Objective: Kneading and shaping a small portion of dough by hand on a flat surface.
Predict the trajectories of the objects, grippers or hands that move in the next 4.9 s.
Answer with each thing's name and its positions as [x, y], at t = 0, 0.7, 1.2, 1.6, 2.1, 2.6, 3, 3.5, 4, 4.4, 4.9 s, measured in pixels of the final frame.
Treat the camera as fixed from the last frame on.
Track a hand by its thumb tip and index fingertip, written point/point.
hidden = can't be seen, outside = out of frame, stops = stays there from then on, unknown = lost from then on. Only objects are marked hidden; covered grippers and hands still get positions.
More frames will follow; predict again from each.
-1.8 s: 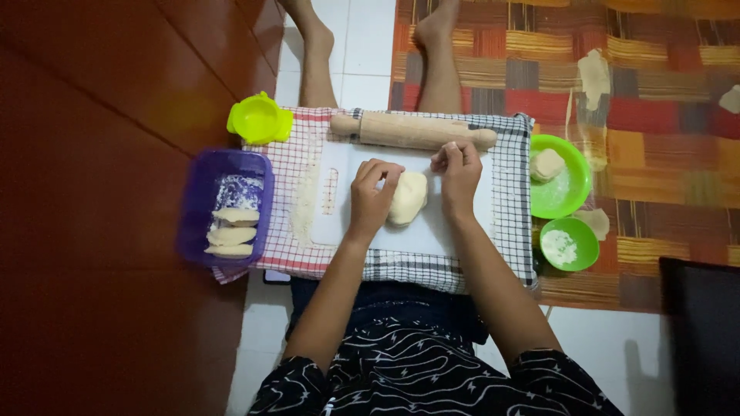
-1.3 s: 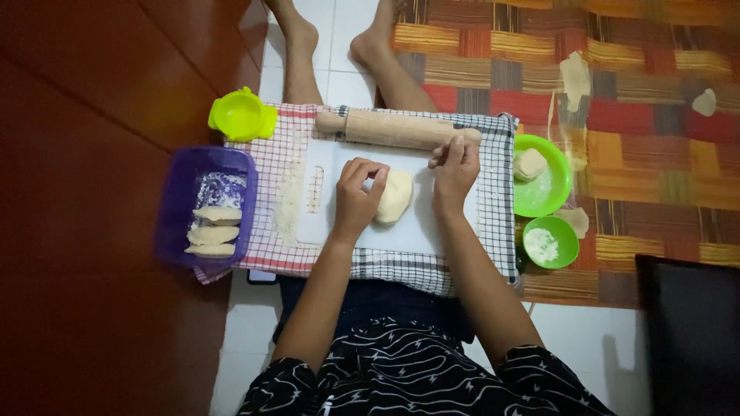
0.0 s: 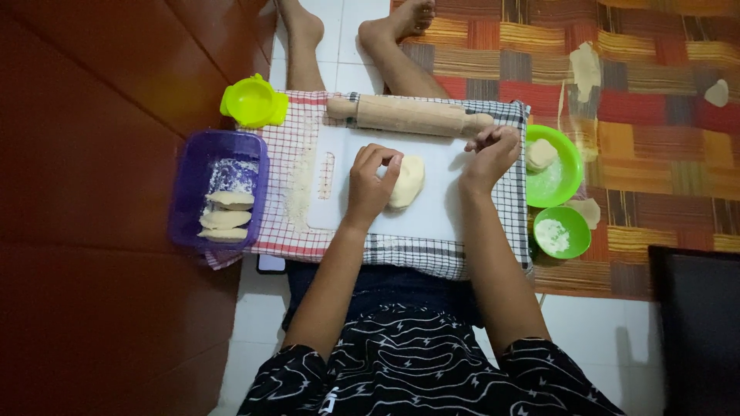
left hand: [400, 155]/[402, 158] [399, 155]/[401, 159] [398, 156]/[400, 159] [397, 156]/[399, 159] [397, 155]/[399, 159] [397, 154]/[401, 159] [401, 157]/[402, 156] [400, 154]/[402, 146] [398, 151]/[394, 165] [399, 152]/[388, 169] [398, 152]/[389, 173]
right hand: [507, 128]/[497, 133] [511, 124]/[501, 127] [512, 122]/[501, 126] [506, 124]/[491, 135] [512, 121]/[496, 130] [504, 120]/[492, 125] [493, 116]/[487, 126] [474, 116]/[481, 112] [495, 115]/[484, 122] [503, 114]/[486, 129] [503, 116]/[485, 130]

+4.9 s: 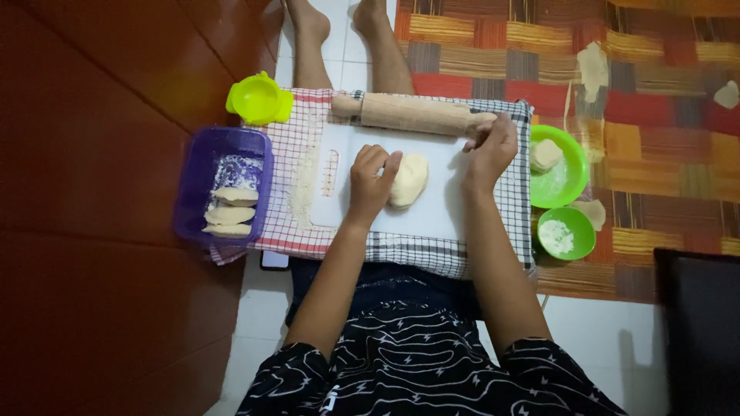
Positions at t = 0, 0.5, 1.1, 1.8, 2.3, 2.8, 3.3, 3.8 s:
left hand: [402, 151]/[392, 173] [403, 151]/[396, 173] [397, 149]/[398, 158] [404, 153]/[404, 166] [405, 152]/[404, 164] [419, 166]/[413, 140] [417, 168]/[418, 145] [406, 159]/[407, 138]
right hand: [508, 117]/[489, 131] [511, 115]/[492, 128] [516, 118]/[501, 125] [506, 117]/[497, 123] [501, 118]/[489, 125] [494, 116]/[485, 121] [485, 118]/[475, 126] [405, 166]/[398, 147]

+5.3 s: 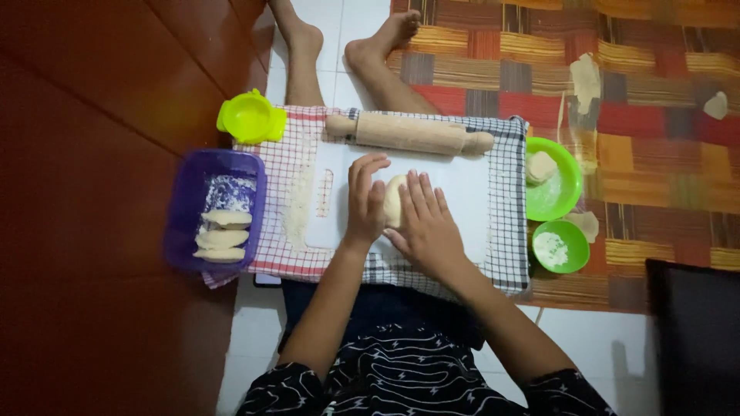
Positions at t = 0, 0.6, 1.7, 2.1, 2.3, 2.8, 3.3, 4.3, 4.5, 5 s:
left hand: [380, 182]/[392, 165] [375, 179]/[393, 165] [368, 188]/[392, 165] [390, 173]/[390, 176] [387, 172]/[391, 178] [398, 175]/[396, 179] [386, 174]/[392, 184] [397, 172]/[394, 186] [382, 171]/[391, 192] [328, 168]/[336, 140]
right hand: [388, 230]/[401, 187] [393, 209]/[400, 173] [381, 200]/[385, 170] [406, 153]/[400, 156] [419, 147]/[412, 156] [415, 148]/[416, 150] [428, 144]/[422, 148] [450, 134]/[441, 144] [492, 129]/[475, 140] [335, 155]/[328, 131]

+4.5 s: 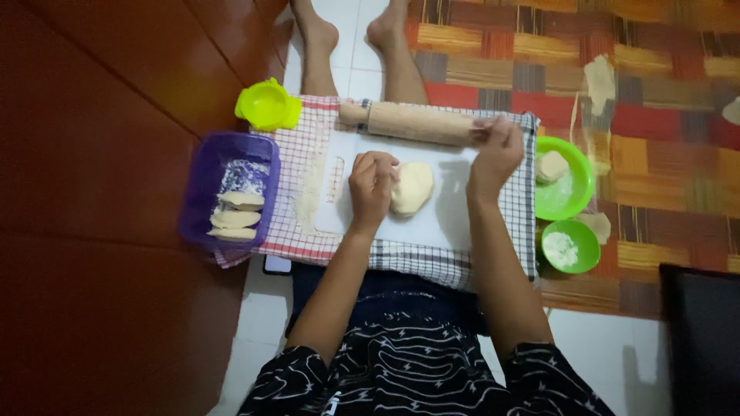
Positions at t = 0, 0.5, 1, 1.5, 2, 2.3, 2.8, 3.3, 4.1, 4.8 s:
left hand: [386, 155]/[395, 178] [332, 146]/[341, 123] [327, 158]/[320, 134] [304, 153]/[314, 131] [317, 143]/[305, 121] [335, 167]/[328, 142] [316, 150]/[316, 129] [316, 146]/[296, 122] [304, 150]/[309, 124] [329, 155]/[339, 138]
right hand: [499, 116]/[481, 127] [340, 136]/[333, 114] [313, 118]/[309, 108] [310, 146]/[310, 135] [318, 148]/[316, 142] [334, 105]/[327, 103] [323, 145]/[313, 134] [334, 153]/[313, 147] [333, 156]/[321, 155] [360, 177]/[364, 127]

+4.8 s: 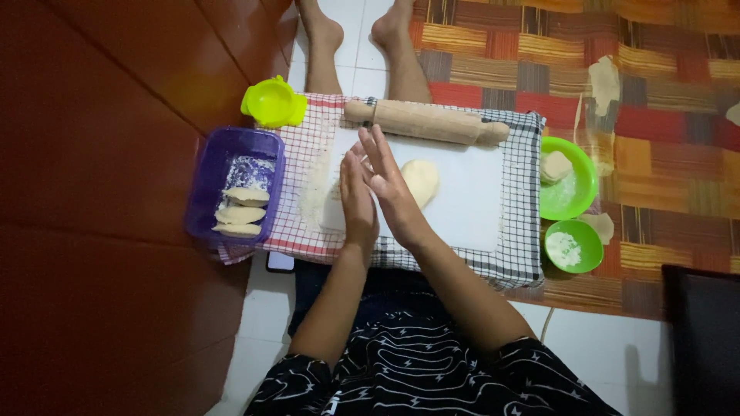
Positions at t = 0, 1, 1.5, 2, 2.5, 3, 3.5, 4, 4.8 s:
left hand: [337, 155]/[347, 138] [359, 154]/[360, 150] [370, 160]/[372, 177] [391, 165]/[388, 181] [334, 155]/[345, 141] [310, 167]/[325, 129] [321, 146]/[298, 116] [297, 157]/[297, 117] [345, 170]/[358, 141]
right hand: [368, 178]/[373, 128] [399, 160]/[407, 115] [438, 137]/[434, 140] [444, 134]/[438, 142] [431, 144]/[426, 136] [329, 196]/[331, 157] [338, 180]/[345, 154] [326, 154]/[332, 120] [340, 108]/[341, 81]

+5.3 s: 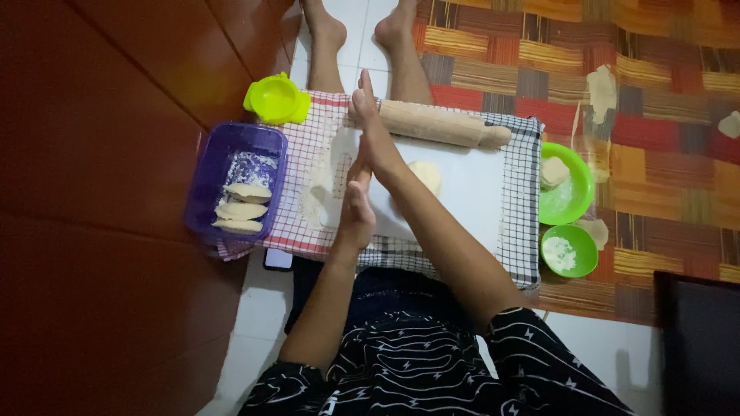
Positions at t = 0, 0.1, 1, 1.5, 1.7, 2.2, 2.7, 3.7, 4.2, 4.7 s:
left hand: [350, 185]/[373, 140] [352, 181]/[374, 141] [351, 163]/[357, 126] [362, 160]/[368, 150] [362, 168]/[357, 135] [355, 177]/[371, 148] [359, 199]/[369, 179] [360, 197]/[370, 180] [356, 197]/[370, 157] [339, 163]/[358, 135]
right hand: [358, 93]/[363, 68] [358, 96]/[363, 68] [361, 99]/[362, 79] [348, 104]/[362, 77] [339, 124]/[343, 88] [342, 120]/[340, 89] [341, 114]/[340, 78] [356, 109]/[343, 73] [361, 84]/[364, 57] [356, 109]/[360, 68]

